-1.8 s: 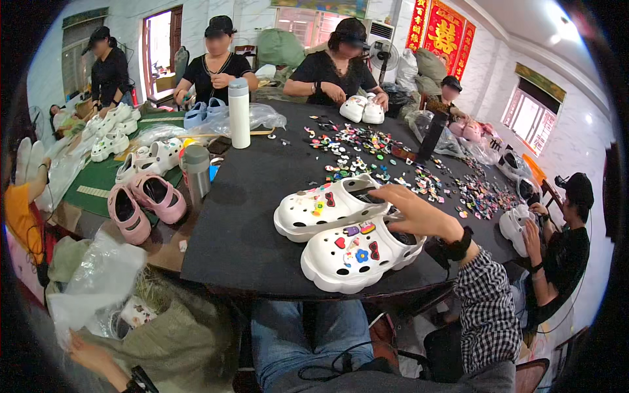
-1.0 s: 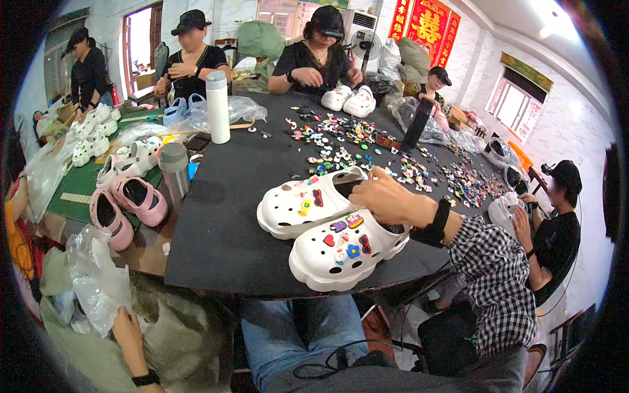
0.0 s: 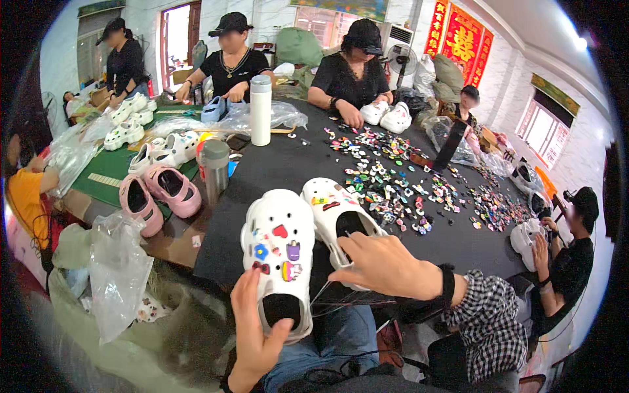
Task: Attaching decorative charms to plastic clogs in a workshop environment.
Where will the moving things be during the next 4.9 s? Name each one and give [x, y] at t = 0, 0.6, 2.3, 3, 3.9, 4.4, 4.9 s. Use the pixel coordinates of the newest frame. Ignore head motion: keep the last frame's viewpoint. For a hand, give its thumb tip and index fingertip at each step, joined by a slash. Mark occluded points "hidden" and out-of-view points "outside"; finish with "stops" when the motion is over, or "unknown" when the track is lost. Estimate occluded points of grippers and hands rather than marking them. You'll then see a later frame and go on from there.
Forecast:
white clog with heart and flower charms: [279, 260] [286, 262] [292, 252] [287, 252] [290, 255] stops
white clog with ice cream charms: [341, 224] [347, 232] [359, 242] [357, 245] [369, 257] [359, 255] [356, 256]
left hand: [290, 317]/[256, 274] [272, 297]/[274, 272] [338, 325]/[346, 294] [337, 315]/[335, 300] [340, 316]/[339, 300] [349, 315]/[339, 305] [344, 309]/[335, 300]
right hand: [333, 278]/[352, 253] [361, 277]/[368, 258] [334, 324]/[343, 311] [351, 334]/[349, 319] [430, 228]/[423, 211] [408, 217]/[378, 202] [400, 222]/[386, 215]

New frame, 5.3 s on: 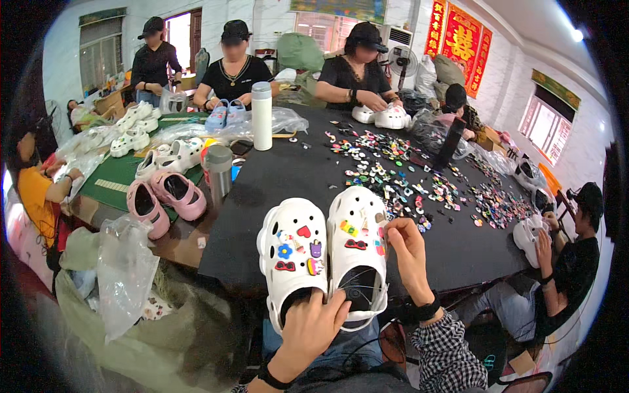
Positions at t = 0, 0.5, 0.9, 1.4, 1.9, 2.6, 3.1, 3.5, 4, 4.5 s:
right hand: [391, 229]/[387, 227] [381, 229]/[382, 227] [378, 228]/[382, 226] [374, 223]/[376, 224] [374, 222]/[376, 222] [371, 222]/[373, 225] [384, 220]/[379, 222] [374, 222]/[375, 223] [368, 226]/[371, 227] [365, 224]/[380, 227]

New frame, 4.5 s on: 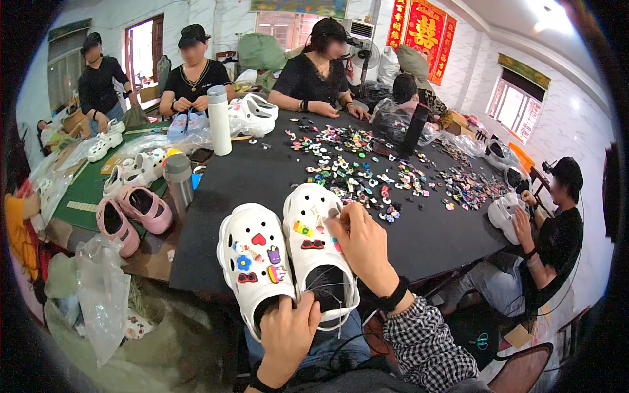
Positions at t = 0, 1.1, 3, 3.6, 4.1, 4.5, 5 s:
white clog with heart and flower charms: [255, 263] [256, 263] [253, 245] stops
white clog with ice cream charms: [318, 252] [319, 252] [312, 252] [310, 258] stops
left hand: [317, 306]/[308, 298] [316, 306]/[309, 295] [304, 317]/[291, 290] [300, 326]/[292, 298] [300, 327]/[290, 299] [298, 328]/[290, 299] [300, 321]/[289, 297]
right hand: [329, 221]/[345, 223] [329, 228]/[336, 222] [354, 193]/[347, 187] [340, 198]/[337, 195] [348, 208]/[344, 204] [354, 202]/[349, 200] [353, 195]/[345, 193]

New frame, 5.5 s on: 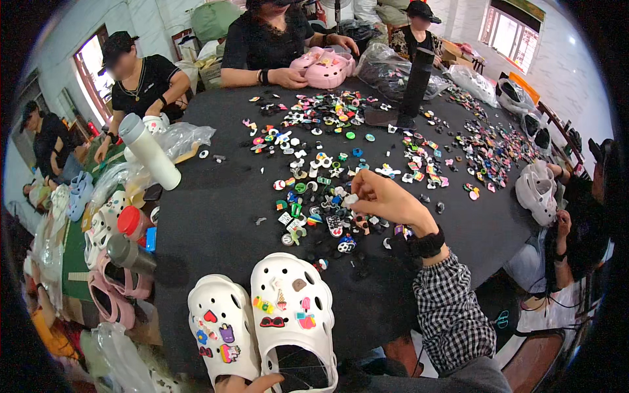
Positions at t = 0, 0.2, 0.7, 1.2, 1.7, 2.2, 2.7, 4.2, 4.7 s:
black and white letter charm: hidden hidden [343, 216] [348, 198] hidden hidden hidden hidden hidden
right hand: [355, 202]/[355, 194] [348, 208]/[346, 193] [349, 220]/[348, 211] [356, 194]/[346, 194] [372, 193]/[366, 198] [359, 210]/[364, 206] [354, 213]/[362, 210] [389, 203]/[387, 197] [374, 207]/[372, 201]

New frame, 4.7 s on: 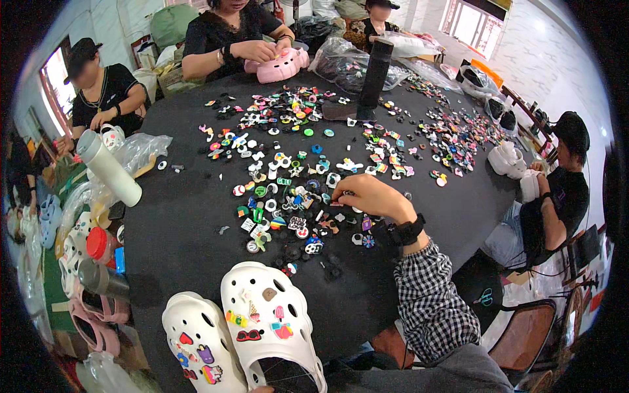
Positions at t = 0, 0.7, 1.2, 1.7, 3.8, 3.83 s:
white clog with ice cream charms: [269, 329] [272, 327] [273, 329] [274, 329] [291, 345] [292, 347]
small dark charm: hidden [351, 213] [337, 204] [326, 210] hidden hidden
left hand: outside/[263, 387] outside/[263, 382] outside/[270, 389] outside/[273, 383] outside/[226, 386] outside/[226, 388]
right hand: [339, 203]/[337, 197] [357, 213]/[354, 207] [353, 208]/[343, 207] [350, 210]/[340, 204] [330, 378]/[317, 374] [329, 380]/[317, 376]

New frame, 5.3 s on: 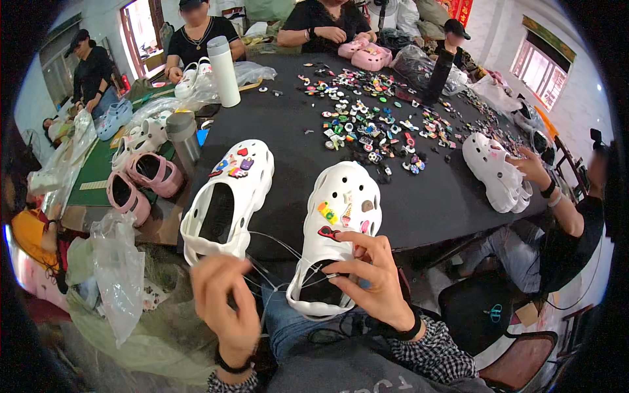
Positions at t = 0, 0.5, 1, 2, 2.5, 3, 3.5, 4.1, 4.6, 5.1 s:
white clog with ice cream charms: [337, 234] [338, 235] [338, 237] [336, 267] [334, 266] [343, 260] [336, 268] [334, 270] [335, 271] [337, 275]
small dark charm: [331, 276] [351, 270] [355, 274] [391, 250] [381, 258] [377, 263] [385, 265] [393, 271] [393, 270] [403, 277]
left hand: [244, 275]/[244, 264] [331, 324]/[324, 282] [325, 255]/[340, 240] [334, 288]/[336, 262] [340, 290]/[341, 269] [354, 288]/[360, 272] [364, 293]/[368, 279] [366, 302]/[372, 290] [363, 304]/[372, 289] [361, 307]/[372, 290]
right hand: [335, 283]/[332, 271] [349, 277]/[345, 268] [351, 281]/[347, 270] [388, 257]/[390, 247] [382, 263]/[388, 252] [376, 274]/[381, 263] [394, 284]/[386, 264] [399, 288]/[392, 270] [399, 283]/[396, 267] [400, 276]/[391, 208]

